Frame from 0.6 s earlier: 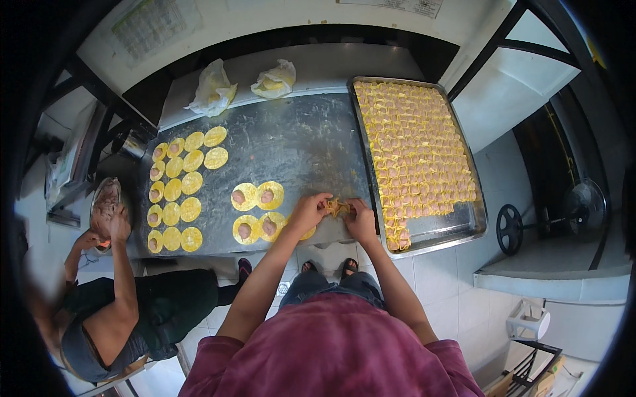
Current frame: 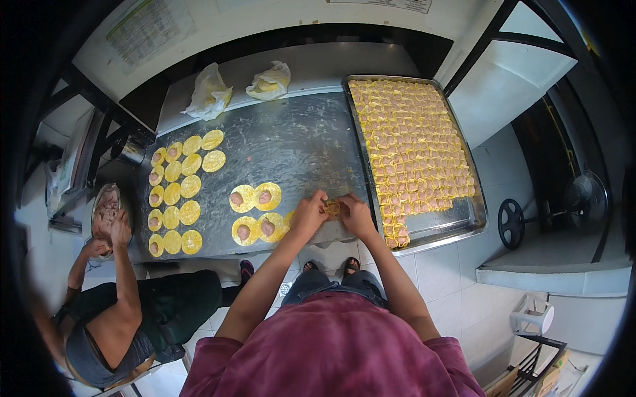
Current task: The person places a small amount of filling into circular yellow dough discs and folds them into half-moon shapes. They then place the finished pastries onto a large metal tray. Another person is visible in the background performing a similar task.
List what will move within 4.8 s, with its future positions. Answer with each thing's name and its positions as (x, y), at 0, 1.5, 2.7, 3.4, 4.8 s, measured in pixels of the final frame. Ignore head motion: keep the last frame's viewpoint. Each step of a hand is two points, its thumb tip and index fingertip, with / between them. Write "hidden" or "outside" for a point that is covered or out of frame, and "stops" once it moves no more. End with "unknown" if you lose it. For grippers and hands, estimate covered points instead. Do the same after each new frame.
yellow dough wrapper with meat filling: (333, 208) (334, 201) (450, 204) hidden hidden
yellow dough wrapper with meat filling: (266, 197) (266, 197) (266, 197) (274, 181) (338, 194)
left hand: (327, 212)/(325, 203) (327, 205)/(329, 194) (248, 189)/(248, 182) (266, 177)/(266, 177) (330, 192)/(329, 187)
right hand: (343, 209)/(339, 200) (339, 206)/(338, 193) (446, 206)/(453, 199) (421, 199)/(422, 187) (345, 198)/(349, 190)

